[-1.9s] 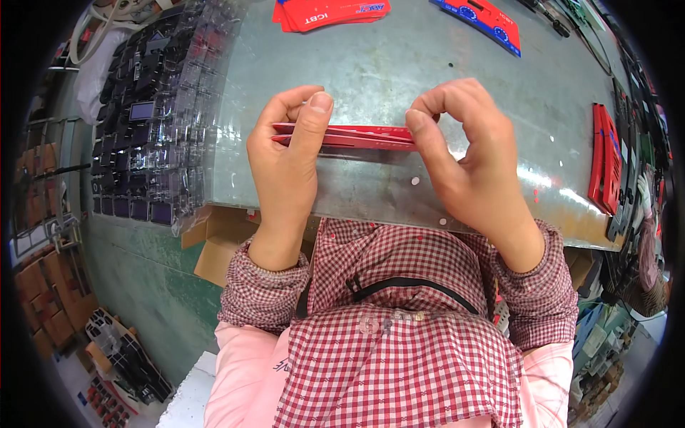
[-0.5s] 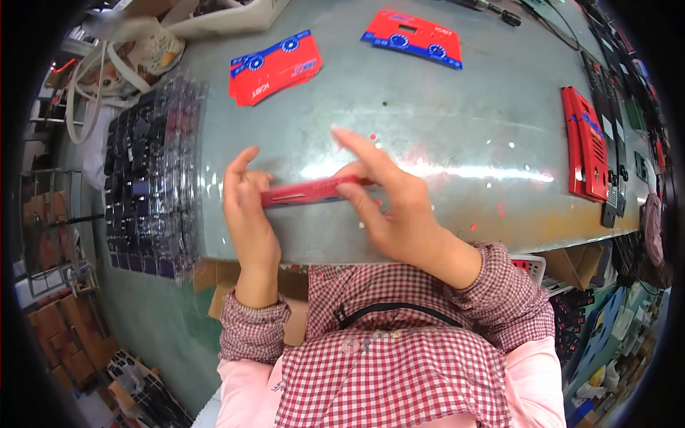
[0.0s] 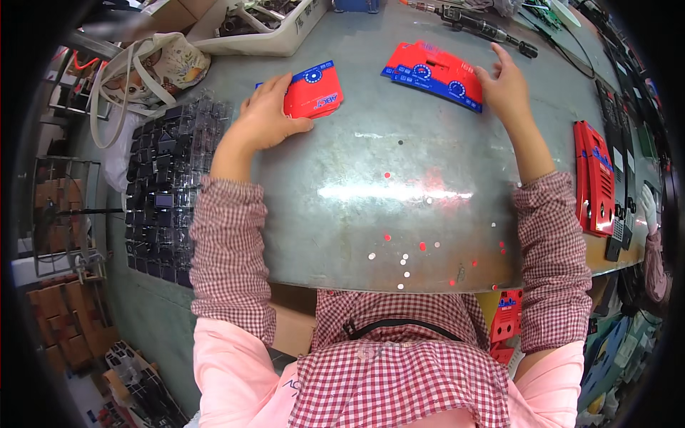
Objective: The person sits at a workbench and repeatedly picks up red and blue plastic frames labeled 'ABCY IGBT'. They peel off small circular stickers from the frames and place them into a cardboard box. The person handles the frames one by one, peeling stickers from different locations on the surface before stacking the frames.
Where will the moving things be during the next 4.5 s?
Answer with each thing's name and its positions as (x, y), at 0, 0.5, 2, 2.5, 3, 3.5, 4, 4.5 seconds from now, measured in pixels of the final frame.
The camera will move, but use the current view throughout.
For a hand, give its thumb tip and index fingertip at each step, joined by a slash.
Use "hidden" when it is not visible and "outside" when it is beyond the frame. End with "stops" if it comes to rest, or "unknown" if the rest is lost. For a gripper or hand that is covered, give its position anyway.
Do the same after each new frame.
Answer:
red and blue ABCY IGBT panel: (305, 92) (304, 88) (283, 270) (246, 326) (265, 330) (256, 334) stops
left hand: (302, 120)/(285, 75) (300, 117)/(278, 67) (258, 288)/(278, 229) (228, 323)/(241, 298) (258, 329)/(267, 308) (247, 334)/(262, 311) (240, 336)/(258, 311) (243, 339)/(263, 313)
right hand: (483, 63)/(493, 44) (421, 175)/(422, 181) (321, 281)/(317, 256) (299, 320)/(295, 316) (273, 309)/(274, 304) (275, 307)/(270, 302) (273, 318)/(262, 314) (272, 316)/(268, 310)

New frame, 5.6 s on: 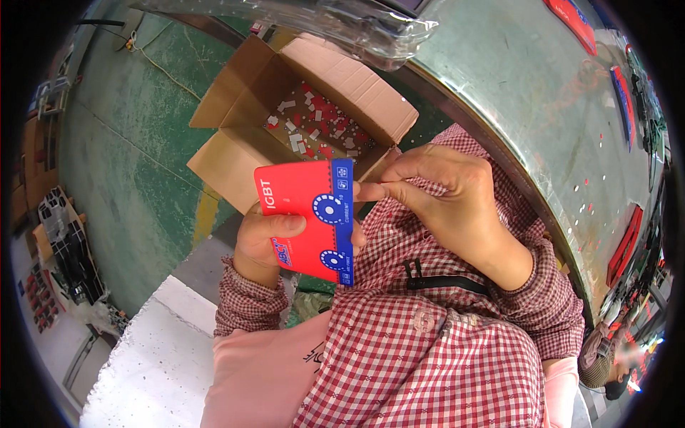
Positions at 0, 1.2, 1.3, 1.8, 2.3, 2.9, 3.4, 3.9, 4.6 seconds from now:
red and blue ABCY IGBT panel: (308, 219) (364, 206) (370, 186) (345, 171) (346, 180) (339, 179) (342, 178) (344, 182) (323, 172)
left hand: (296, 221)/(347, 180) (360, 213)/(380, 179) (326, 206)/(363, 156) (339, 166)/(340, 131) (346, 164)/(346, 140) (342, 162)/(343, 146) (341, 167)/(343, 144) (324, 167)/(339, 149) (288, 150)/(305, 134)
right hand: (392, 183)/(392, 173) (379, 184)/(383, 173) (396, 161)/(397, 159) (391, 166)/(388, 175) (368, 198)/(369, 195) (362, 194)/(367, 195) (366, 182)/(370, 175) (353, 174)/(361, 175) (339, 174)/(346, 163)

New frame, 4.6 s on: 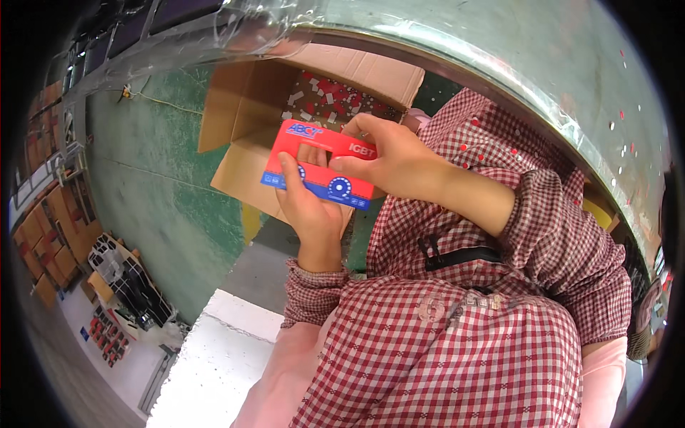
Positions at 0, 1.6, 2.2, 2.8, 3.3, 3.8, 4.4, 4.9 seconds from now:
red and blue ABCY IGBT panel: (323, 164) (333, 161) (337, 170) (340, 156) (330, 153) (330, 154) (333, 141) (455, 114)
left hand: (279, 155)/(296, 131) (312, 154)/(312, 130) (324, 153)/(324, 131) (293, 152)/(304, 138) (343, 174)/(332, 144) (344, 170)/(339, 145) (305, 171)/(296, 159) (343, 177)/(342, 160)
right hand: (338, 163)/(347, 147) (340, 163)/(340, 156) (345, 168)/(345, 165) (337, 148)/(337, 145) (336, 151)/(331, 137) (341, 153)/(337, 141) (333, 134)/(333, 124) (495, 118)/(488, 34)

